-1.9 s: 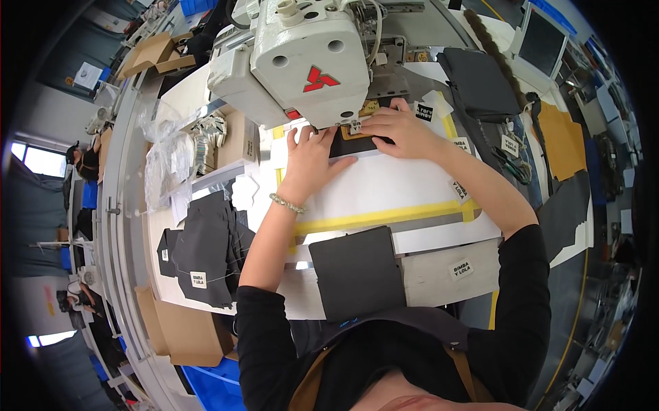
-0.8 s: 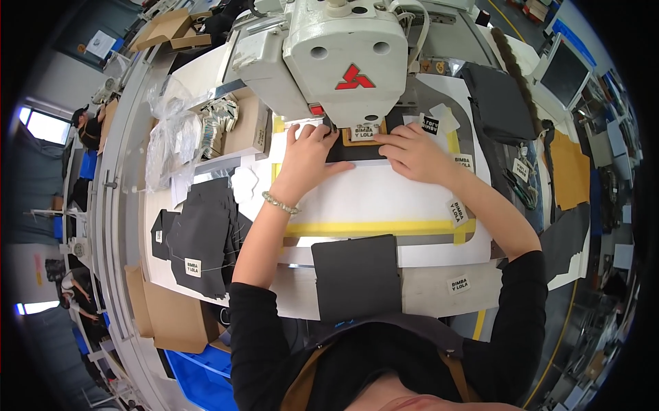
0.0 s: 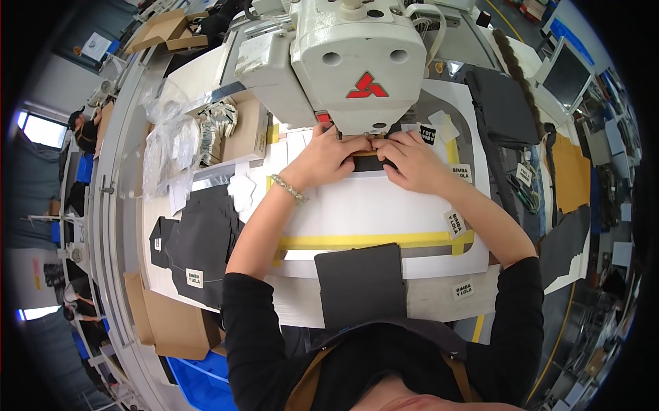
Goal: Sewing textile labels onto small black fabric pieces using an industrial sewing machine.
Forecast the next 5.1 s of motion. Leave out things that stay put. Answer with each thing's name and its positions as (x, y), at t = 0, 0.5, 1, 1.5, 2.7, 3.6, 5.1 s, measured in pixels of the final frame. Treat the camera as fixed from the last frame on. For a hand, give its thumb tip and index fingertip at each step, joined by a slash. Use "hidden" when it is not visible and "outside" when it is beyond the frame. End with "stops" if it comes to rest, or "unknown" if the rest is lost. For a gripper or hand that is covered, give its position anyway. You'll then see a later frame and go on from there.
black fabric piece: (368, 150) (366, 149) (370, 149) (364, 139) (381, 145) (381, 145) (394, 200)
white BIMBA Y LOLA label: (369, 143) (368, 141) (371, 141) hidden (381, 138) (381, 138) (408, 217)
left hand: (352, 161)/(367, 149) (351, 157)/(366, 149) (347, 158)/(364, 150) (343, 144)/(358, 136) outside (346, 186)/(352, 180) (382, 256)/(395, 243)
right hand: (387, 166)/(384, 157) (388, 165)/(384, 155) (390, 163)/(389, 160) (388, 141)/(391, 138) (459, 204)/(456, 199) (440, 182)/(432, 171) (453, 231)/(449, 226)

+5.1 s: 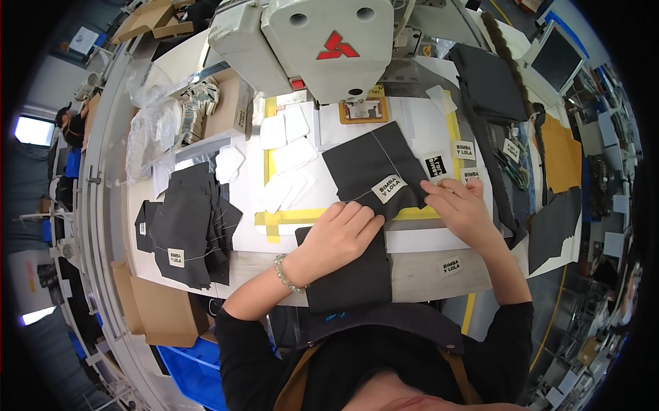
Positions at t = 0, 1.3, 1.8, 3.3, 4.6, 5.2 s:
black fabric piece: (375, 171) (356, 205) (357, 211) (174, 204) (187, 227) (187, 227)
white BIMBA Y LOLA label: (389, 188) (372, 204) (375, 204) (168, 234) (171, 251) (171, 251)
dark thread snips: (512, 173) (468, 146) (383, 145) (535, 166) (506, 167) (494, 166)
left hand: (364, 230)/(377, 215) (379, 247)/(391, 238) (384, 249)/(395, 238) (100, 254)/(124, 229) (253, 204)/(242, 193) (275, 189)/(266, 175)
right hand: (439, 205)/(434, 199) (473, 155)/(472, 135) (394, 146)/(371, 136) (530, 161)/(534, 153) (498, 164)/(503, 149) (489, 165)/(495, 151)

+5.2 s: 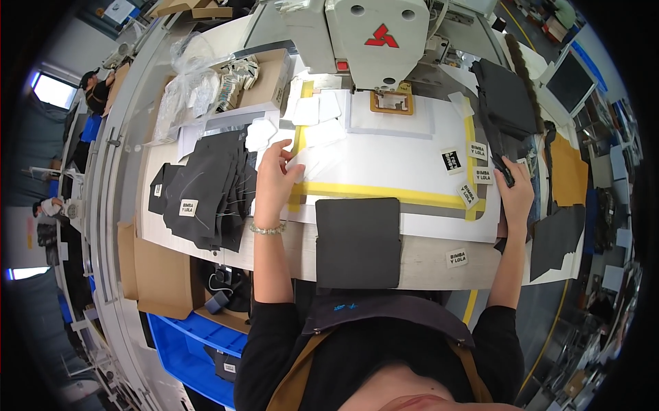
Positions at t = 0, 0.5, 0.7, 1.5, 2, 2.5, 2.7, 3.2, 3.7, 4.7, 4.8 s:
dark thread snips: (505, 172) (504, 173) (506, 175) (509, 186) stops
small white backing piece: (302, 163) (305, 165) (305, 168) (311, 166) (302, 167) (351, 161) (378, 159) (397, 131) (394, 120) (392, 106) (390, 105)
left hand: (300, 165)/(293, 151) (300, 168)/(296, 161) (300, 172)/(298, 167) (297, 181)/(303, 171) (291, 180)/(281, 153) (336, 176)/(340, 147) (366, 168)/(371, 154) (390, 156)/(398, 134) (398, 164)/(398, 123) stops
right hand: (500, 171)/(506, 158) (500, 173)/(506, 163) (502, 173)/(508, 163) (349, 195)/(333, 175) (319, 171)/(323, 164) (357, 172)/(354, 154) (386, 167)/(388, 165) (409, 142)/(407, 131) (409, 153)/(407, 127) (409, 149)/(404, 122) (409, 149)/(403, 122)

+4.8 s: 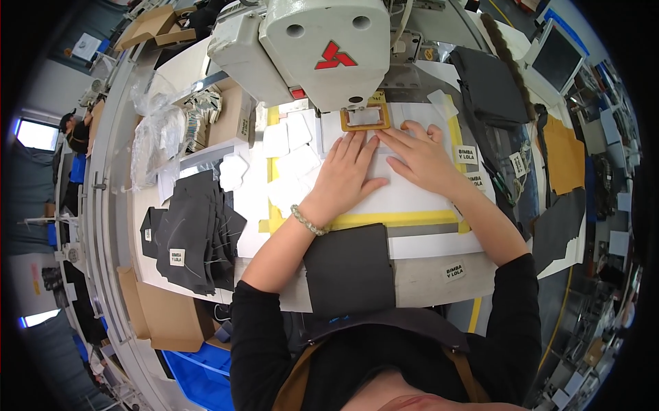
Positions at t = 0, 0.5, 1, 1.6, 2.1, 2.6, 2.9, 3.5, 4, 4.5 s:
black fabric piece: (349, 269) (349, 269) (349, 269) (349, 269) (349, 269) (351, 271) (351, 270) (384, 211) (422, 149) (421, 138)
left hand: (385, 182)/(374, 138) (385, 170)/(378, 132) (391, 159)/(378, 121) (370, 152)/(373, 125) (358, 171)/(367, 144) (346, 240)/(349, 229) (346, 236)/(347, 232) (378, 209)/(378, 187) (401, 181)/(412, 159) (389, 171)/(395, 159)
right hand: (392, 162)/(382, 133) (394, 162)/(384, 135) (394, 162)/(384, 136) (392, 162)/(382, 137) (402, 146)/(401, 140) (393, 183)/(389, 179) (394, 217)/(389, 206) (415, 227)/(404, 187) (437, 166)/(451, 120) (441, 153)/(447, 112)

